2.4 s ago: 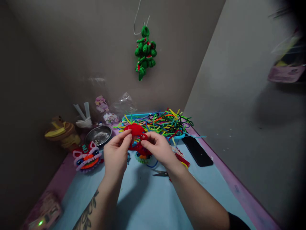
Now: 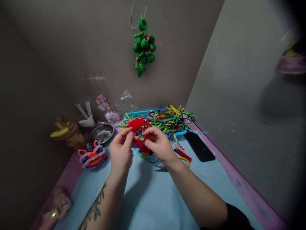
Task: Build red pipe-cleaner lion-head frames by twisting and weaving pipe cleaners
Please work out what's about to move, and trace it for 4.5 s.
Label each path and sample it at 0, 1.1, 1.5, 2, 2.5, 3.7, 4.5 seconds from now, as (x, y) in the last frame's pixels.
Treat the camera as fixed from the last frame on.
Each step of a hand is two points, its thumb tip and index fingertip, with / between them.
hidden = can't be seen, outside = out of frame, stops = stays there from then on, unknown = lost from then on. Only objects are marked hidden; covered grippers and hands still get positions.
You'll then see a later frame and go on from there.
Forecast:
left hand: (133, 132)/(131, 129) (130, 132)/(129, 129) (137, 135)/(137, 132) stops
right hand: (144, 142)/(145, 135) (144, 140)/(140, 142) (147, 134)/(148, 138) stops

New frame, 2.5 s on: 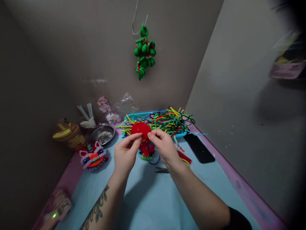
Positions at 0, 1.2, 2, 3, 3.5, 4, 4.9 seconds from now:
red woven pipe-cleaner lion-head frame: (141, 131) (142, 130) (141, 131) (140, 130) (140, 131) (133, 137) (141, 130)
left hand: (141, 138)/(142, 135) (142, 137)/(141, 135) (141, 137)/(140, 134) (139, 137)/(137, 134) (138, 137)/(137, 135) (131, 143)/(130, 140) (141, 136)/(137, 130)

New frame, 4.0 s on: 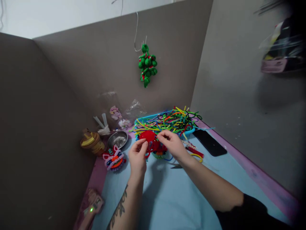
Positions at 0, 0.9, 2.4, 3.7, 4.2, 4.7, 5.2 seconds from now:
red woven pipe-cleaner lion-head frame: (148, 137) (154, 130) (153, 131) (150, 131) (157, 132) (154, 130) (157, 130)
left hand: (147, 142)/(145, 140) (155, 135)/(151, 131) (156, 138)/(151, 138) (154, 136)/(148, 136) (159, 138)/(154, 138) (154, 136)/(150, 133) (158, 137)/(152, 132)
right hand: (158, 135)/(158, 139) (160, 134)/(159, 136) (161, 135)/(160, 138) (157, 144)/(152, 144) (167, 127)/(169, 130) (160, 134)/(164, 138) (163, 131)/(165, 137)

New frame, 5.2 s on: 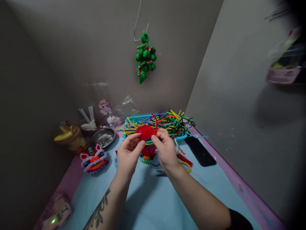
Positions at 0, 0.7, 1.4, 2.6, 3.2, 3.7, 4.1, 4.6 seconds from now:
red woven pipe-cleaner lion-head frame: (146, 133) (141, 133) (140, 135) (141, 135) (140, 135) (144, 137) (145, 137) (146, 132)
left hand: (145, 142)/(140, 134) (142, 140)/(131, 135) (141, 137)/(131, 128) (142, 138)/(131, 132) (141, 138)/(130, 132) (147, 140)/(135, 133) (146, 140)/(136, 131) (146, 144)/(140, 134)
right hand: (152, 135)/(154, 141) (147, 140)/(148, 144) (147, 141)/(148, 144) (145, 145)/(146, 151) (147, 143)/(148, 144) (154, 134)/(155, 137) (154, 134)/(154, 137) (154, 135)/(152, 138)

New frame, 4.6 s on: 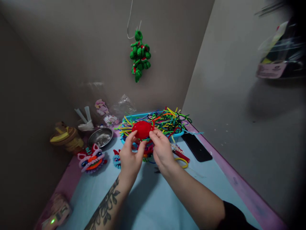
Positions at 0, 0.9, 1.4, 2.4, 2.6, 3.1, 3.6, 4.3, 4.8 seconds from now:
red woven pipe-cleaner lion-head frame: (142, 130) (148, 127) (147, 125) (142, 130) (142, 133) (143, 133) (147, 131) (141, 131) (136, 135)
left hand: (143, 142)/(136, 132) (143, 141)/(134, 134) (143, 140)/(143, 140) (127, 134)/(130, 136) (127, 135)/(131, 138) (127, 136)/(131, 139) (132, 138)/(132, 142) (142, 145)/(138, 132) (139, 142)/(138, 135)
right hand: (150, 132)/(149, 136) (156, 129)/(154, 131) unknown

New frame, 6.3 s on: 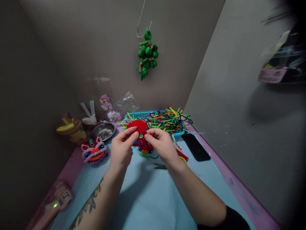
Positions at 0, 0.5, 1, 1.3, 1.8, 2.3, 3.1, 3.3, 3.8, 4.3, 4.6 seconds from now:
red woven pipe-cleaner lion-head frame: (137, 129) (137, 129) (138, 128) (137, 128) (136, 126) (141, 127) (141, 127) (136, 127) (139, 128) (144, 129) (143, 129)
left hand: (138, 133)/(135, 128) (138, 132)/(135, 128) (138, 133)/(135, 128) (140, 134)/(136, 129) (139, 134)/(134, 129) (145, 138)/(141, 133) (143, 136)/(139, 131) (138, 134)/(134, 130) (139, 134)/(136, 131) (142, 136)/(138, 134) (144, 137)/(136, 133)
right hand: (145, 135)/(146, 136) (146, 139)/(143, 140) (147, 137)/(141, 137) (144, 143)/(139, 140) (153, 139)/(147, 139) (149, 132)/(150, 135) (151, 130)/(150, 134) (149, 134)/(148, 132) (147, 140)/(141, 138) (158, 131)/(153, 130) (156, 130)/(154, 131)

